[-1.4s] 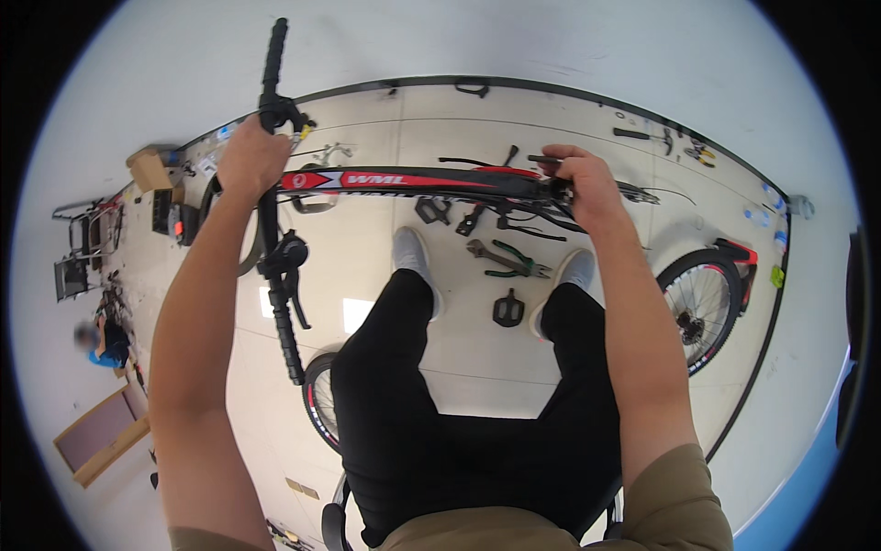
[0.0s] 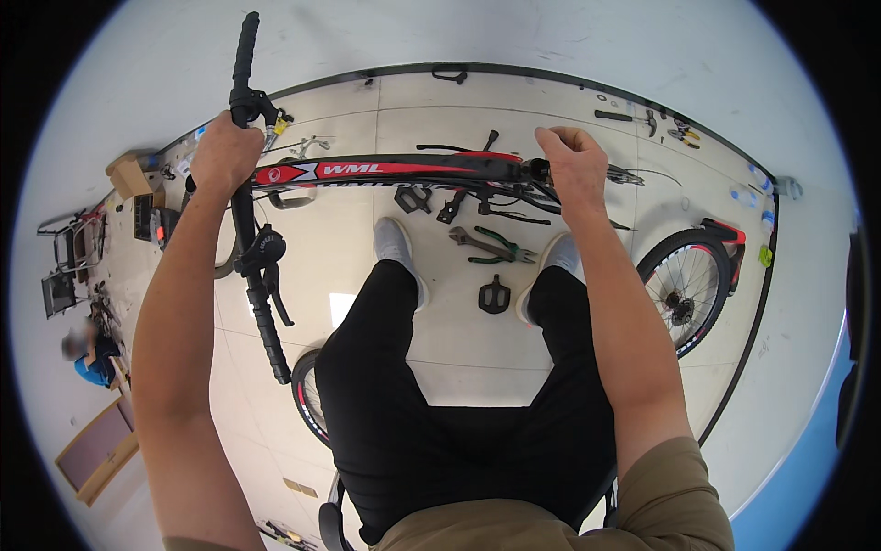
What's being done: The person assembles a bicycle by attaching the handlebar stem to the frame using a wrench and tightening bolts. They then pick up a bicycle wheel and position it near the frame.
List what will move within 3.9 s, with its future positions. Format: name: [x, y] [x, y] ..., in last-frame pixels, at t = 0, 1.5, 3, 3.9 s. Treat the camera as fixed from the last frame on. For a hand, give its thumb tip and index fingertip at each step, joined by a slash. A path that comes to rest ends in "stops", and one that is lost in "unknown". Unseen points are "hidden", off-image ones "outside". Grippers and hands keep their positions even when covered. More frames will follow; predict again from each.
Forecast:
quick-release seat clamp lever: [542, 156] [524, 141] [542, 150] [531, 144]
left hand: [247, 133]/[235, 126] [244, 132]/[237, 128] [492, 251]/[485, 210] [535, 198]/[521, 160]
right hand: [544, 130]/[546, 137] [544, 138]/[528, 128] [537, 172]/[530, 160] [544, 149]/[545, 141]

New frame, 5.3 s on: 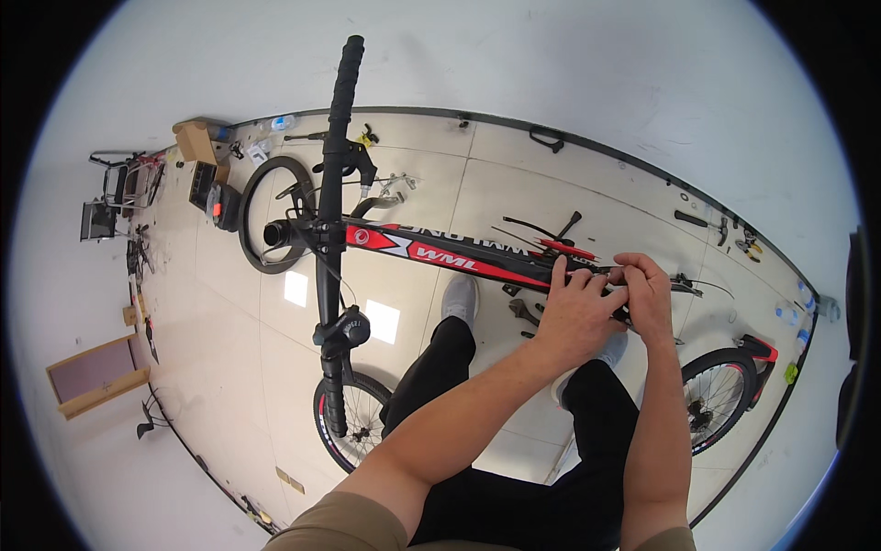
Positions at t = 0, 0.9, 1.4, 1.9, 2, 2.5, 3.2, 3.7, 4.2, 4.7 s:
black and red bicycle frame with handlebar: [475, 262] [486, 267] [505, 270] [515, 268] [512, 268] [510, 268] [506, 269] [511, 268] [510, 265] [493, 266]
quick-release seat clamp lever: [618, 271] [652, 289] [633, 278] [613, 267] [602, 262] hidden hidden hidden [616, 273] [652, 285]
left hand: [619, 324]/[621, 294] [612, 322]/[623, 288] [604, 318]/[614, 288] [595, 306]/[600, 241] [594, 304]/[600, 234] [591, 303]/[608, 252] [591, 307]/[613, 255] [589, 314]/[617, 250] [594, 315]/[618, 254] [607, 323]/[614, 254]
right hand: [629, 267]/[615, 263] [660, 282]/[659, 290] [632, 282]/[628, 270] [597, 264]/[604, 258] [590, 260]/[600, 254] [601, 262]/[597, 253] [613, 259]/[603, 251] [625, 252]/[613, 259] [637, 253]/[627, 253] [662, 296]/[672, 274]

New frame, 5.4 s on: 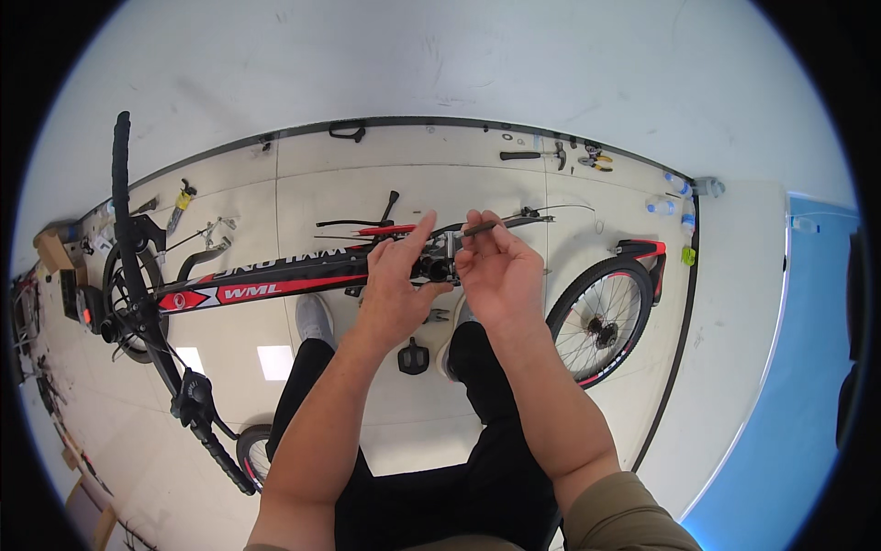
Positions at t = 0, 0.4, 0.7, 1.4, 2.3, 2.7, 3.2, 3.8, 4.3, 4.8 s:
quick-release seat clamp lever: [475, 230] [471, 231] [466, 232] [449, 239] [451, 235] [425, 244] [427, 241] [428, 243] [434, 259] [440, 275]
left hand: [444, 288]/[430, 215] [442, 289]/[442, 232] [444, 288]/[443, 232] [441, 285]/[416, 228] [443, 287]/[412, 223] [454, 285]/[419, 218] [454, 286]/[418, 218] [454, 287]/[417, 216] [444, 280]/[421, 226] [431, 273]/[423, 240]
right hand: [497, 230]/[487, 212] [464, 234]/[464, 214] [461, 233]/[451, 221] [455, 231]/[442, 220] [466, 251]/[438, 226] [480, 238]/[450, 224] [480, 231]/[448, 228] [463, 230]/[454, 238] [419, 227]/[425, 236] [433, 256]/[450, 237]

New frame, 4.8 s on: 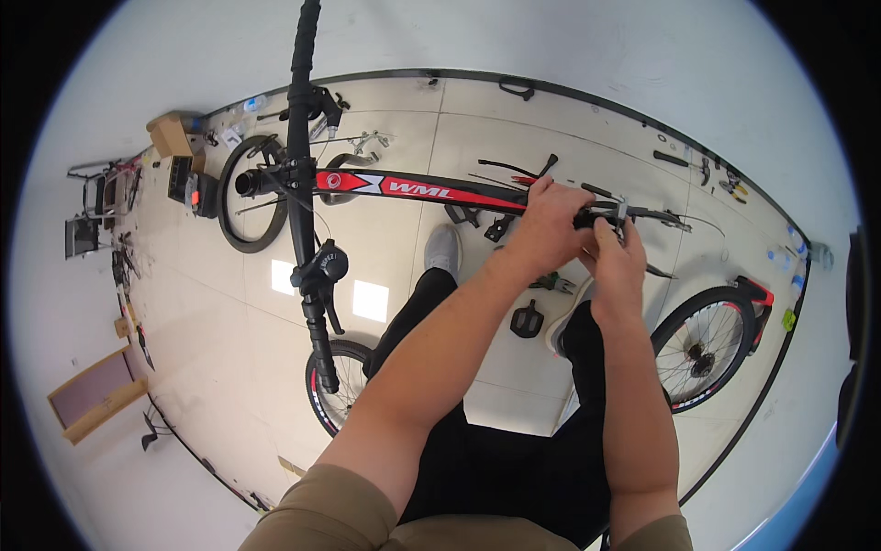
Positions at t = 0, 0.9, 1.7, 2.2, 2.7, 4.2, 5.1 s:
black and red bicycle frame with handlebar: [461, 194] [455, 174] [481, 172] [468, 149] [465, 145] [476, 146] [476, 146]
left hand: [589, 233]/[589, 200] [345, 307]/[327, 284] [331, 292]/[319, 266] [311, 255]/[303, 227] [294, 235]/[288, 210] [464, 530]/[469, 525] [440, 520]/[452, 514]
right hand: [597, 216]/[609, 208] [602, 242]/[617, 225] [676, 409]/[677, 390] [661, 436]/[665, 424] [651, 426]/[653, 411] [643, 420]/[645, 405] [633, 415]/[635, 395]

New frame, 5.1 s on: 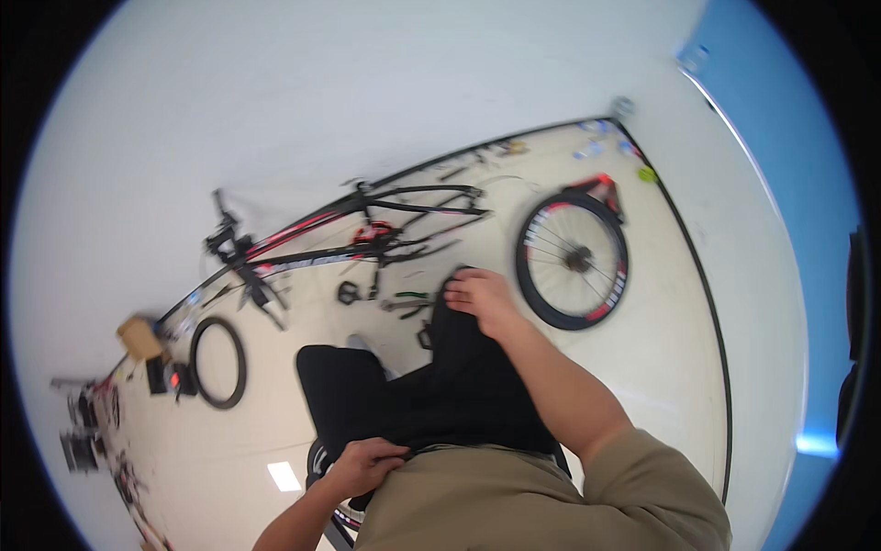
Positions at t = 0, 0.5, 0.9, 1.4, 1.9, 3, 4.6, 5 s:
left hand: [399, 461]/[406, 449] [377, 506]/[380, 496] [376, 514]/[377, 500] [386, 497]/[381, 491] [402, 475]/[388, 468] [467, 451]/[464, 439] [314, 371]/[307, 356] [311, 364]/[302, 343]
right hand: [458, 282]/[455, 275] [449, 289]/[444, 281] [466, 282]/[459, 279] [465, 282]/[458, 277] [466, 282]/[459, 276] [458, 284]/[450, 276] [520, 262]/[520, 258] [519, 273]/[540, 267]

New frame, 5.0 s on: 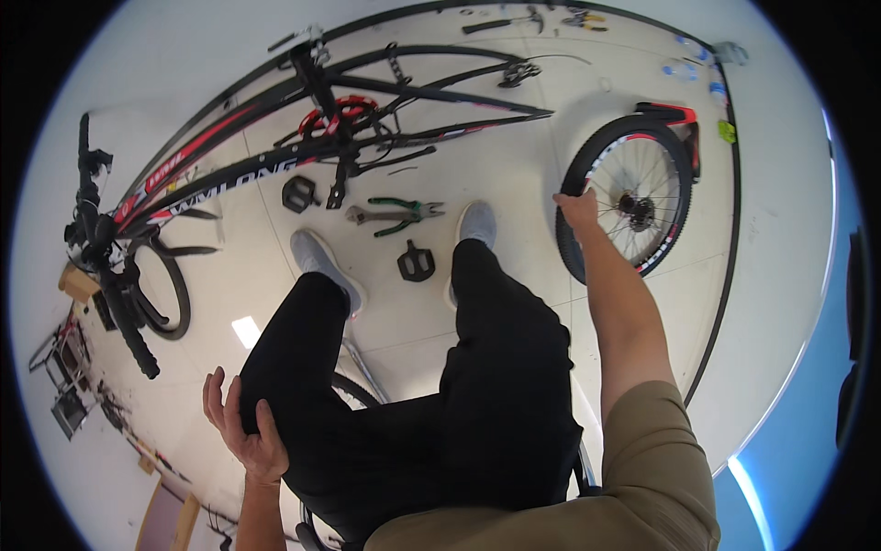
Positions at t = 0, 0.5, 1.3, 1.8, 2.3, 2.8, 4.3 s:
rear bicycle wheel with gear cassette: [626, 204] [621, 211] [624, 260] [599, 245] [610, 234] [627, 216] [612, 244]
left hand: [259, 405]/[237, 378] [266, 410]/[253, 385] [263, 383]/[251, 372] [265, 401]/[243, 393] [337, 512]/[299, 496] [338, 515]/[302, 504] [331, 519]/[303, 503]
right hand: [555, 196]/[582, 193] [566, 217]/[587, 207] [659, 298]/[667, 282] [619, 261]/[645, 253] [656, 259]/[671, 253] [678, 245]/[686, 245] [649, 258]/[665, 256]

